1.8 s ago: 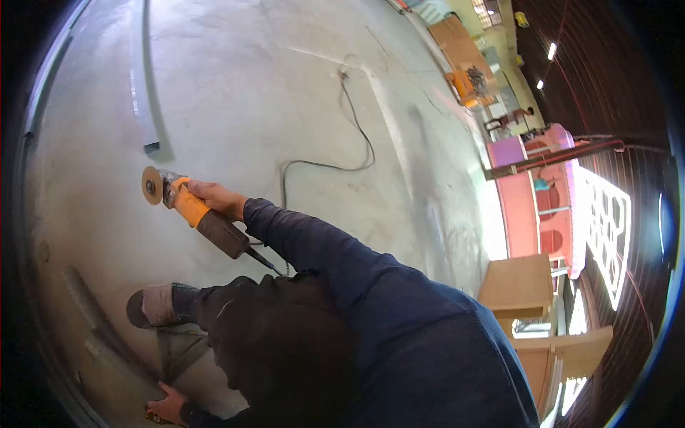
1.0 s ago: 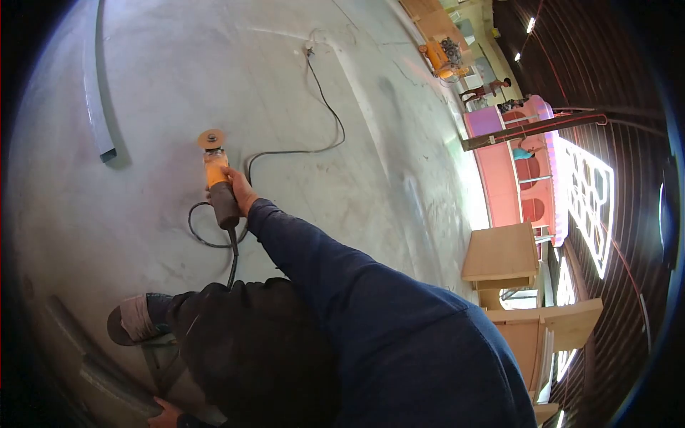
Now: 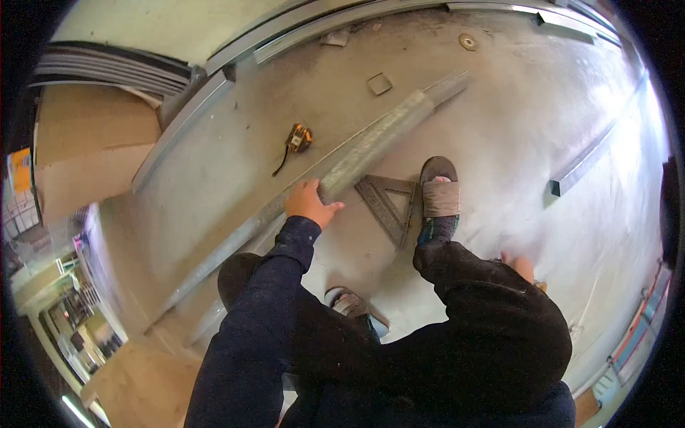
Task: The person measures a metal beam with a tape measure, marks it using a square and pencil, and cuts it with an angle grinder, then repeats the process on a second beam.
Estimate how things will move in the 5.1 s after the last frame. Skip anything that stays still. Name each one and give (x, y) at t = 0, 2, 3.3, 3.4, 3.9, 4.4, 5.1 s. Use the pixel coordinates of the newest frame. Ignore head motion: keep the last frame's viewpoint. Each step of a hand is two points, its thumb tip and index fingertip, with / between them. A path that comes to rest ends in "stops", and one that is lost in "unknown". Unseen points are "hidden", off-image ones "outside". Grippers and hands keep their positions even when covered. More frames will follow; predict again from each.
long galvanized metal beam: (321, 193) hidden (308, 175) stops
orange and black tape measure: (300, 138) (300, 138) (300, 138) (300, 138) (300, 138) (300, 134) (312, 198)

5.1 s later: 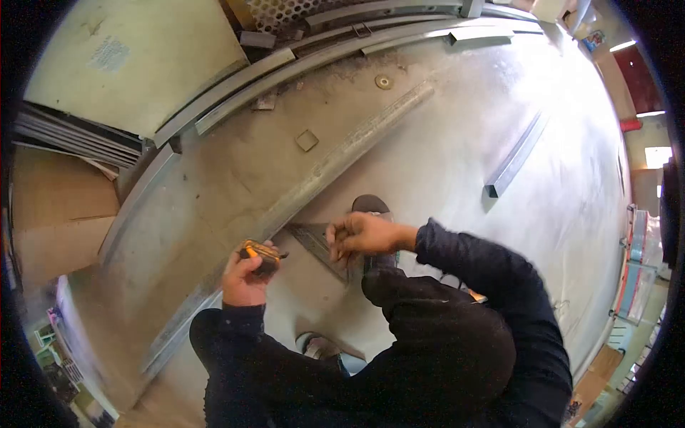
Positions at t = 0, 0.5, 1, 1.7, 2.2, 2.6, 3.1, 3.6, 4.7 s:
orange and black tape measure: (260, 256) (245, 246) (245, 227) (266, 233) (275, 219) (262, 240) (259, 234) (259, 235) (298, 192)
left hand: (252, 256)/(252, 240) (231, 236)/(233, 232) (228, 233)/(226, 234) (172, 321)/(181, 320) (160, 351)/(163, 345) (164, 339)/(169, 337) (164, 331)/(167, 325) (169, 334)/(171, 329) (174, 274)/(172, 273)
right hand: (339, 251)/(338, 251) (241, 268)/(225, 236) (227, 261)/(216, 246) (275, 230)/(260, 227) (287, 220)/(271, 213) (252, 267)/(245, 252) (246, 264)/(238, 252) (246, 267)/(240, 253) (303, 203)/(286, 191)

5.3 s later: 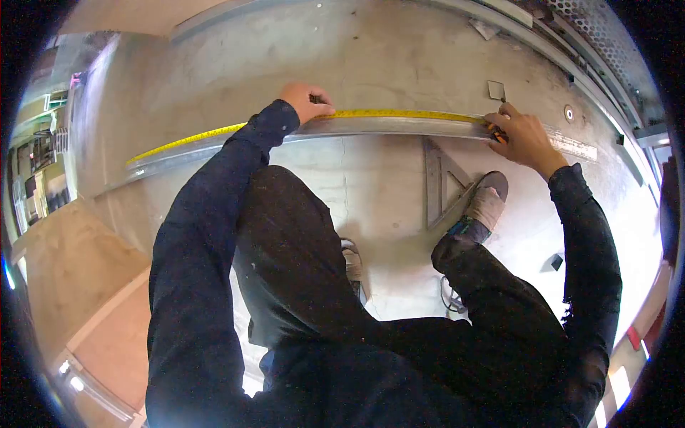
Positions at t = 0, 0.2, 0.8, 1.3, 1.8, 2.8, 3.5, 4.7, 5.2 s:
left hand: (333, 111)/(326, 106) (341, 116)/(334, 111) (344, 115)/(333, 112) (347, 115)/(331, 109) (346, 114)/(327, 109) (393, 117)/(382, 109) stops
right hand: (495, 143)/(491, 121) (491, 145)/(487, 120) (489, 143)/(482, 118) (485, 138)/(478, 111) (486, 139)/(480, 108) (421, 122)/(422, 118) (415, 120)/(418, 119) (416, 141)/(417, 135) (417, 119)/(420, 115)

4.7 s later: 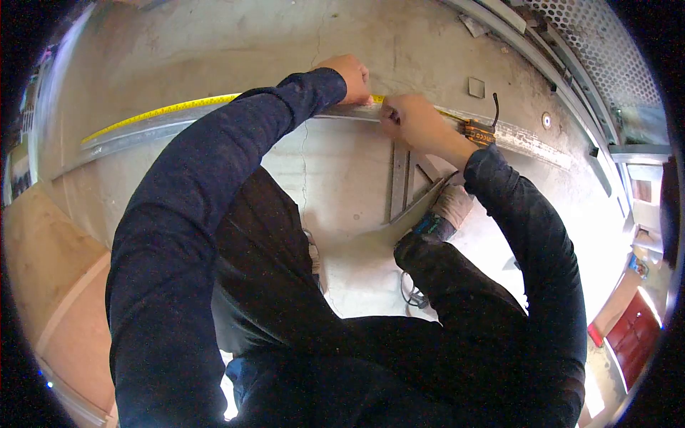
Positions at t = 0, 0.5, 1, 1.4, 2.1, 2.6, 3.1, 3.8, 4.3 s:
long galvanized metal beam: (334, 111) (334, 111) (334, 111) (334, 111) (334, 111) (364, 111) (382, 112) (391, 109) (386, 110)
orange and black tape measure: (479, 134) (480, 135) (481, 133) (472, 122) (509, 144) (506, 192) (497, 205) stops
metal triangular speed square: (410, 179) (410, 179) (410, 179) (410, 179) (410, 179) (410, 179) (410, 179) (427, 177) (421, 113)
short yellow pencil: hidden (389, 105) hidden hidden hidden hidden hidden hidden (442, 150)
left hand: (367, 102)/(354, 92) (368, 102)/(356, 90) (368, 100)/(357, 90) (367, 100)/(351, 92) (321, 99)/(311, 98) (367, 132)/(359, 120) (357, 130)/(354, 94) (414, 84)/(402, 90) (400, 146)/(406, 81)
right hand: (386, 131)/(388, 125) (391, 108)/(394, 104) (389, 108)/(389, 101) (453, 119)/(451, 104) (500, 152)/(510, 138) (502, 199)/(511, 185) (465, 187)/(479, 175) (449, 190)/(453, 181) (439, 153)/(442, 145)

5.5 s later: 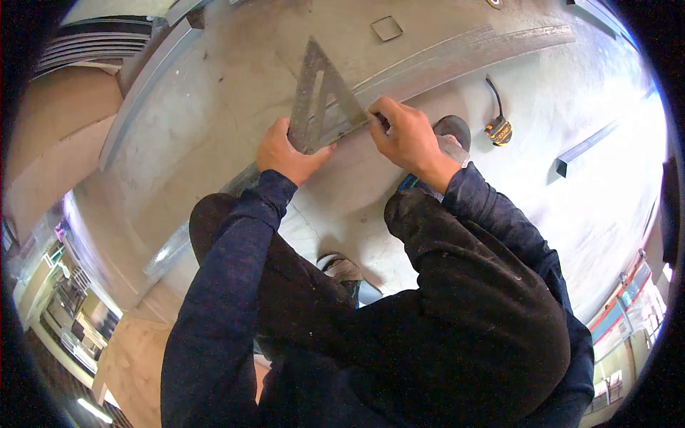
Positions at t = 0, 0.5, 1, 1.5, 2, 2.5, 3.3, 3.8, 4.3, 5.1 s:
short yellow pencil: (375, 117) (364, 103) (374, 117) (367, 109) (362, 100) (368, 110) hidden hidden (410, 111) (387, 145)
left hand: (329, 147)/(295, 125) (327, 147)/(296, 127) (327, 147)/(296, 130) (329, 146)/(298, 129) (329, 147)/(298, 129) (329, 147)/(302, 131) (319, 153)/(293, 139) (321, 151)/(286, 126) (326, 146)/(294, 132) (328, 144)/(292, 128)
right hand: (371, 119)/(380, 115) (365, 108)/(370, 103) (373, 122)/(378, 115) (368, 114)/(372, 108) (364, 110)/(372, 105) (365, 114)/(372, 108) (413, 95)/(400, 71) (407, 82)/(400, 68) (410, 122)/(415, 115) (388, 151)/(391, 141)

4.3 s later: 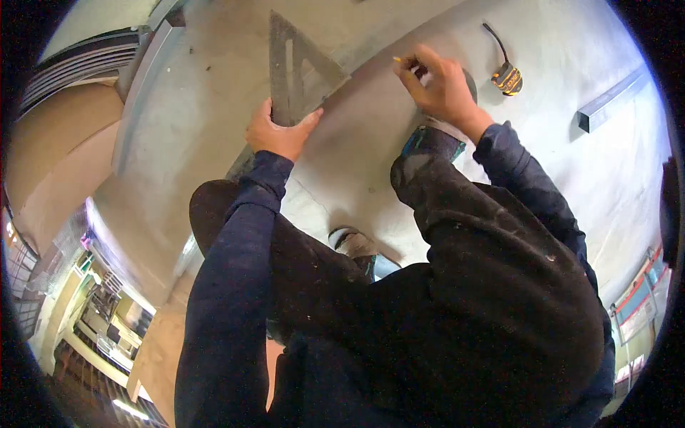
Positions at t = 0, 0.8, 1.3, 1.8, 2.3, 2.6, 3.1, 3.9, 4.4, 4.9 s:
long galvanized metal beam: (300, 102) (300, 102) (300, 102) (300, 102) (300, 102) (300, 102) (301, 105) (302, 85) (305, 79) (305, 79)
metal triangular speed square: (300, 73) (301, 72) (301, 71) (302, 72) (303, 71) (292, 81) (289, 84) (292, 65) (296, 60) (297, 63)
short yellow pencil: (398, 61) (381, 101) (362, 70) (350, 68) (360, 27) (366, 2) hidden hidden hidden (377, 69)
left hand: (317, 112)/(284, 103) (319, 109)/(282, 99) (319, 109)/(284, 102) (320, 111)/(286, 102) (319, 112)/(285, 101) (309, 123)/(278, 110) (308, 126)/(272, 105) (303, 109)/(269, 91) (310, 105)/(275, 90) (309, 103)/(275, 90)
right hand: (400, 73)/(404, 63) (382, 107)/(385, 96) (367, 75)/(367, 66) (353, 71)/(354, 63) (388, 69)/(384, 62) (386, 33)/(364, 4) (383, 40)/(363, 19) (384, 33)/outside (401, 4)/outside (378, 74)/(379, 62)

